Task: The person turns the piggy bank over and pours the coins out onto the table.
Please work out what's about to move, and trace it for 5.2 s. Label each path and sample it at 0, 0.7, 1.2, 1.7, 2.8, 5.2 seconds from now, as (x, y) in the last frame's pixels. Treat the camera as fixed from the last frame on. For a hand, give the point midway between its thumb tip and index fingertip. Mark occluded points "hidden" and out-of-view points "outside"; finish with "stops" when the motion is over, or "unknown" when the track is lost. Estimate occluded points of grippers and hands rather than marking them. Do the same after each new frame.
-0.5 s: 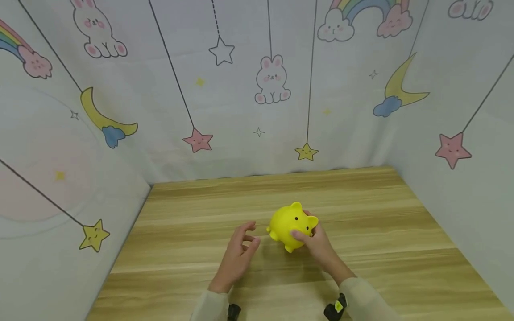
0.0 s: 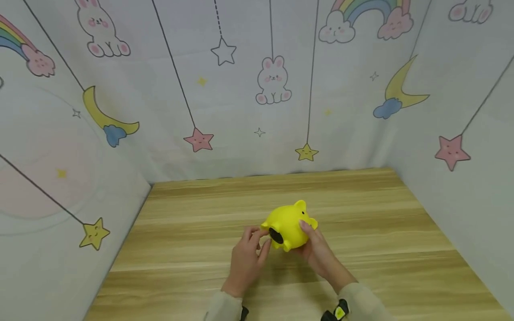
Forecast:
yellow piggy bank: (289, 226) (290, 236) (289, 238) (290, 237) (293, 238) (296, 224)
left hand: (265, 235) (275, 241) (275, 240) (275, 239) (277, 238) (236, 241)
right hand: (292, 217) (293, 227) (290, 230) (292, 229) (295, 230) (293, 214)

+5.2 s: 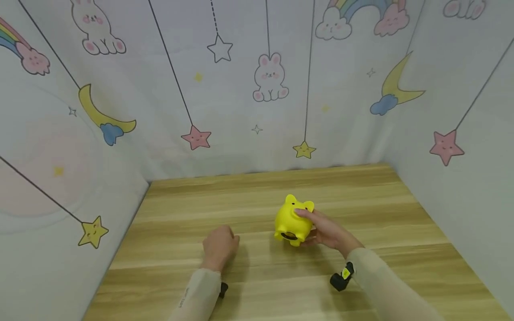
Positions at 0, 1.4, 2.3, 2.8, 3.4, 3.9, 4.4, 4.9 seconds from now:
yellow piggy bank: (294, 220) (284, 229) (283, 230) (283, 230) (280, 230) (282, 228) stops
left hand: (235, 238) (271, 216) (274, 223) (273, 227) (270, 226) (268, 216) (268, 217) (271, 223)
right hand: (291, 210) (282, 220) (287, 224) (286, 227) (284, 228) (289, 217) (288, 217) (289, 224)

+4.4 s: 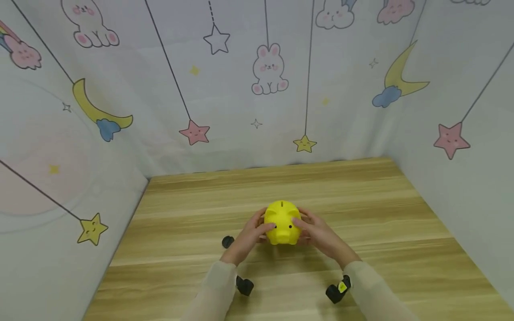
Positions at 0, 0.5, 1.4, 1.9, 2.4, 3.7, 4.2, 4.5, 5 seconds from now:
yellow piggy bank: (283, 222) (285, 224) (281, 224) (280, 225) (282, 225) (282, 229) (287, 238) (288, 235) (290, 226)
left hand: (268, 213) (271, 219) (269, 219) (270, 220) (273, 219) (269, 226) (270, 231) (272, 227) (275, 222)
right hand: (288, 213) (289, 220) (286, 222) (285, 226) (286, 228) (287, 226) (290, 226) (291, 223) (295, 220)

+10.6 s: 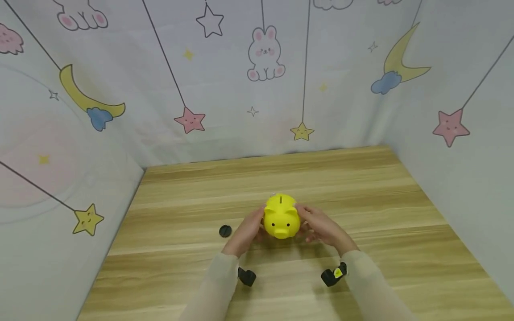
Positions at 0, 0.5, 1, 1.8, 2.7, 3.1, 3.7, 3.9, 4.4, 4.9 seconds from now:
left hand: (264, 208) (262, 204) (264, 204) (268, 212) (265, 218) (266, 207) (267, 207) (267, 207) (267, 209) (266, 221)
right hand: (290, 207) (291, 208) (293, 208) (295, 211) (291, 213) (293, 209) (294, 211) (294, 210) (293, 212) (293, 218)

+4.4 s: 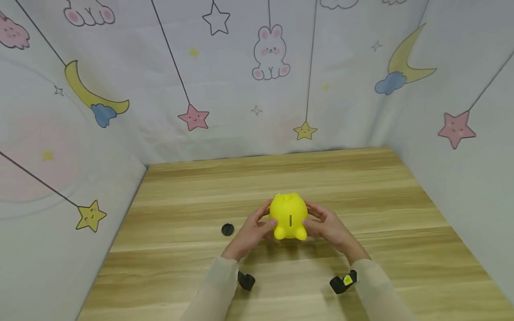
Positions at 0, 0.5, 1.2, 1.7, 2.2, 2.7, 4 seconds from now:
left hand: (271, 208) (269, 220) (267, 205) (270, 205) (273, 208) (271, 220) (268, 205)

